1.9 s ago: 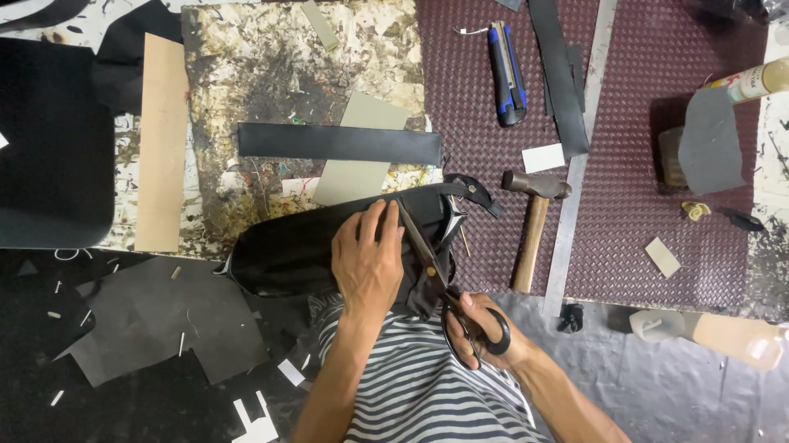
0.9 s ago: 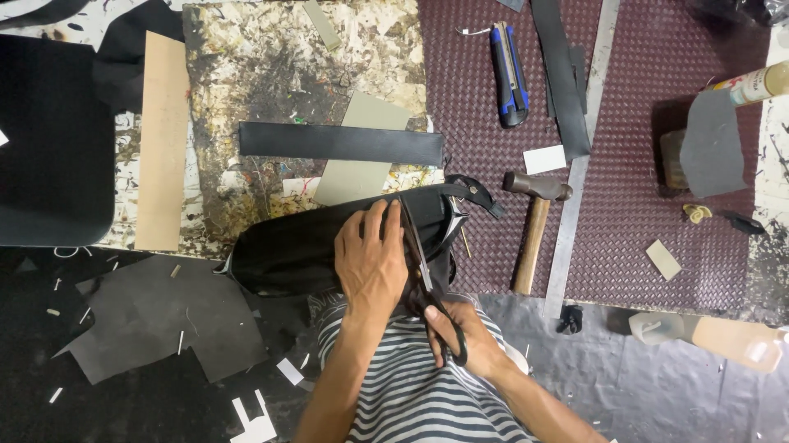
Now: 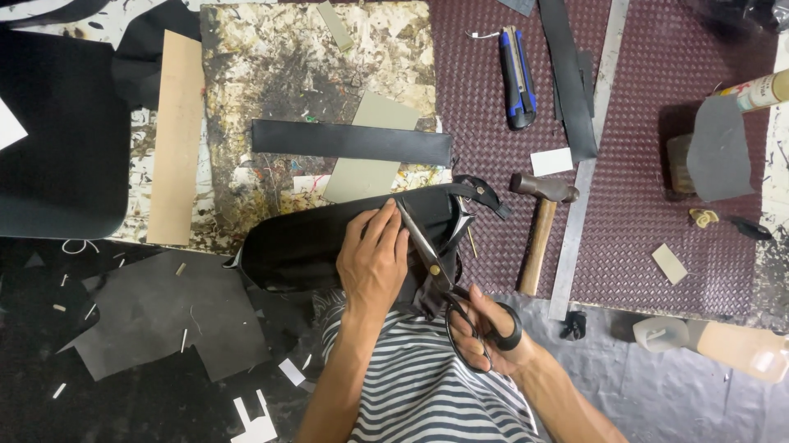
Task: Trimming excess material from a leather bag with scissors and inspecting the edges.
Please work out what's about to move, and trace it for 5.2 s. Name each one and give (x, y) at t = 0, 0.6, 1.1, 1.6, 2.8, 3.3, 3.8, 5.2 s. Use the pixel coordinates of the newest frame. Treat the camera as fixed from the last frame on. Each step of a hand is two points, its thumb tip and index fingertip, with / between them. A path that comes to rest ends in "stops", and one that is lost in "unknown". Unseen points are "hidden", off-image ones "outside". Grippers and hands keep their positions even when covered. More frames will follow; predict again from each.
large black-handled scissors: (443, 281) (432, 282) (429, 286) (432, 281) (434, 278) (414, 282) stops
left hand: (405, 224)/(395, 209) (389, 232)/(385, 213) (386, 231)/(384, 209) (387, 230)/(384, 209) (381, 239)/(373, 213) (377, 241)/(362, 214) (374, 243)/(361, 213) (373, 247)/(356, 214)
right hand: (473, 288)/(467, 332) (441, 299)/(445, 338) (453, 296)/(452, 337) (457, 294)/(456, 330) (468, 278)/(468, 325) (424, 303)/(438, 342) (447, 288)/(443, 337) (445, 285)/(439, 336)

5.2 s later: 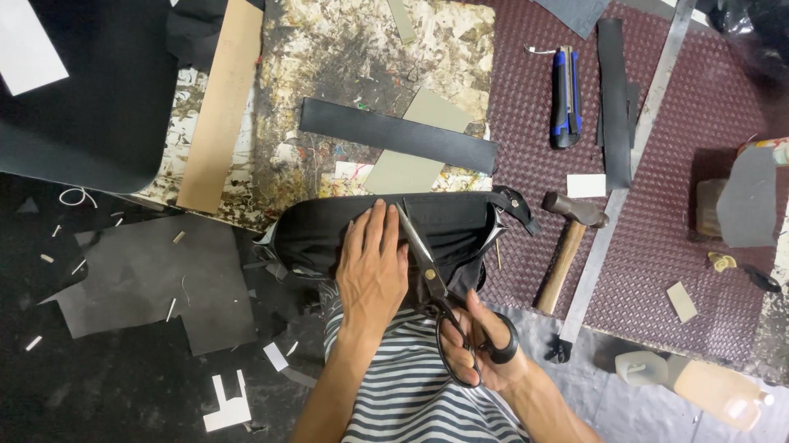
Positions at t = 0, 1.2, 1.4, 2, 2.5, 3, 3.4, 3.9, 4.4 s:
large black-handled scissors: (436, 288) (452, 299) (451, 300) (453, 284) (449, 293) (446, 294) (448, 279) (446, 293) (455, 291)
black leather bag: (385, 241) (435, 250) stops
left hand: (404, 244)/(393, 208) (435, 253)/(439, 213) (435, 251)/(439, 213) (434, 251)/(432, 211) (433, 249)/(431, 209) (433, 251)/(430, 208) (432, 252)/(427, 209) stops
right hand: (470, 292)/(459, 342) (467, 321)/(451, 360) (475, 321)/(453, 358) (457, 307)/(447, 349) (474, 315)/(456, 354) (472, 315)/(451, 356) (459, 299)/(442, 343) (474, 311)/(460, 352) (485, 303)/(474, 346)

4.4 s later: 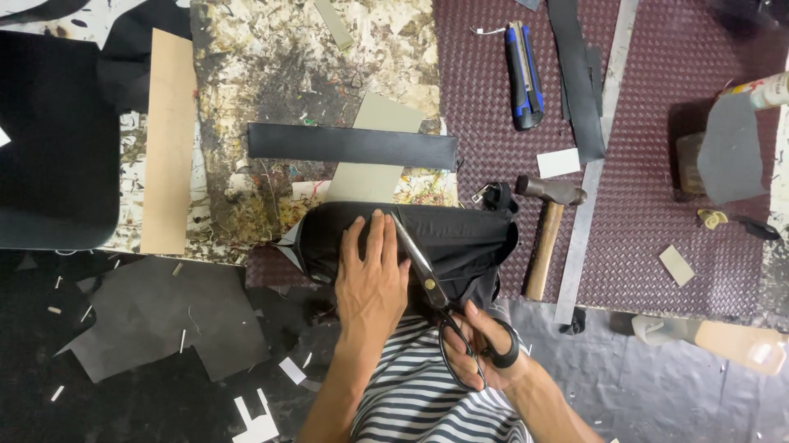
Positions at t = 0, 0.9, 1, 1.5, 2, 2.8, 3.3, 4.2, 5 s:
large black-handled scissors: (436, 295) (419, 300) (417, 300) (420, 297) (407, 290) (419, 301) (431, 304) (423, 298) (417, 304)
black leather bag: (407, 253) (410, 257) (410, 257) (407, 257) (408, 257) (408, 252) (429, 258) stops
left hand: (408, 259)/(388, 218) (397, 265)/(378, 220) (392, 265)/(378, 219) (399, 264)/(376, 218) (382, 267)/(375, 221) (327, 217)/(320, 200) (352, 229)/(348, 219) (372, 254)/(383, 224) (372, 258)/(376, 226)
right hand: (468, 303)/(462, 349) (443, 312)/(436, 356) (440, 311)/(433, 355) (447, 303)/(442, 351) (407, 309)/(413, 355) (442, 314)/(438, 358) (458, 320)/(448, 363) (422, 326)/(438, 363) (437, 322)/(432, 363)

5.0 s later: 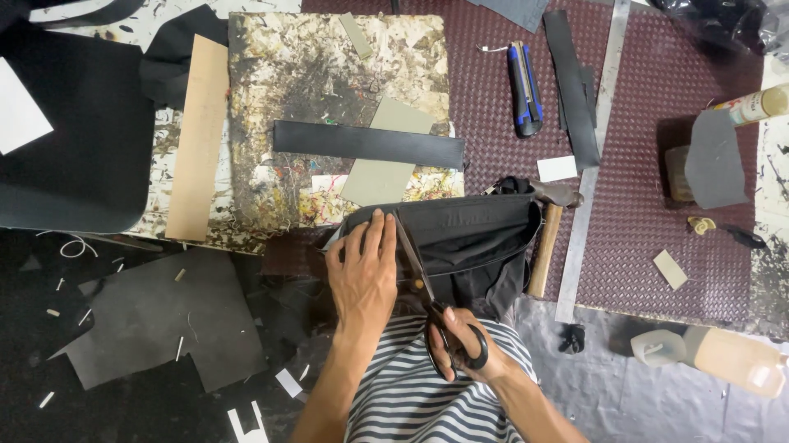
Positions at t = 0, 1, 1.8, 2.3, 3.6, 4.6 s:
large black-handled scissors: (425, 293) (419, 290) (417, 290) (413, 293) (409, 292) (401, 291)
left hand: (384, 249)/(389, 217) (389, 256)/(383, 219) (387, 257)/(380, 223) (387, 259)/(377, 225) (382, 258)/(366, 223) (379, 263)/(361, 223)
right hand: (444, 309)/(439, 350) (436, 305)/(438, 351) (417, 312)/(425, 349) (433, 306)/(431, 349) (430, 303)/(431, 343) (418, 306)/(420, 348)

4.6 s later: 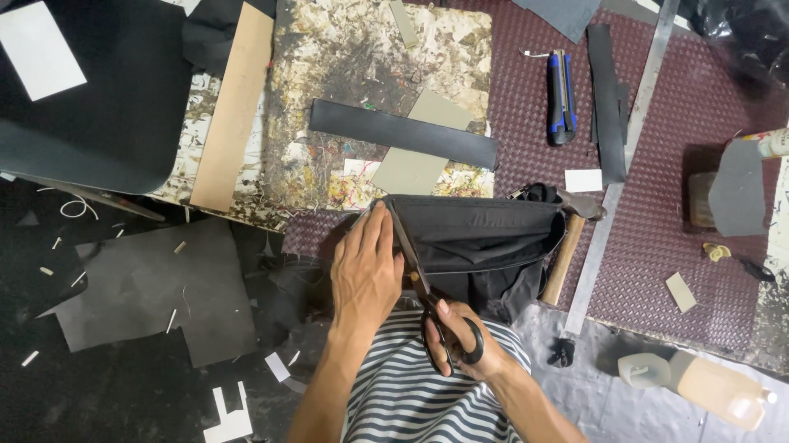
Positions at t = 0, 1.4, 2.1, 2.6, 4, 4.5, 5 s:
large black-handled scissors: (420, 284) (432, 275) (440, 277) (425, 277) stops
left hand: (399, 254)/(387, 212) (400, 248)/(387, 213) (401, 249)/(388, 210) (401, 249)/(388, 213) (399, 245)/(387, 213) (391, 239)/(378, 211) (389, 238)/(376, 210)
right hand: (437, 301)/(435, 343) (456, 280)/(459, 326) (470, 280)/(472, 325) (435, 298)/(443, 340) (422, 303)/(438, 330) (447, 297)/(449, 337) (451, 291)/(446, 334)

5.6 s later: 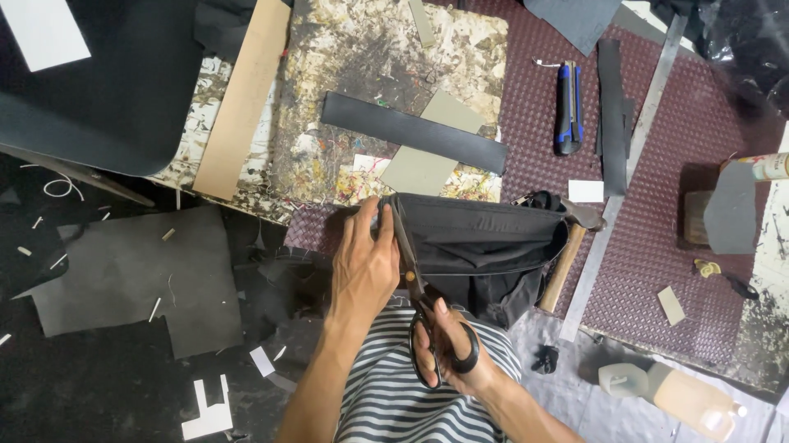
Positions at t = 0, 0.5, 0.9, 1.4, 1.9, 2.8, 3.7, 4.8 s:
large black-handled scissors: (415, 288) (419, 285) (420, 280) (415, 285) (415, 288) (414, 284) (422, 284) (440, 311)
black leather bag: (457, 249) (457, 248) (457, 249) (455, 250) (459, 251) (459, 250) (459, 251) (472, 259)
left hand: (389, 238)/(386, 207) (395, 238)/(387, 204) (393, 238)/(388, 204) (386, 212)/(378, 200) (380, 203)/(373, 201) (381, 202)/(373, 199) (378, 203)/(374, 199) (391, 219)/(388, 217)
right hand: (439, 301)/(423, 345) (446, 295)/(433, 339) (453, 282)/(434, 334) (435, 300)/(422, 345) (430, 305)/(422, 345) (436, 298)/(423, 340) (438, 304)/(422, 344) (461, 342)/(445, 372)

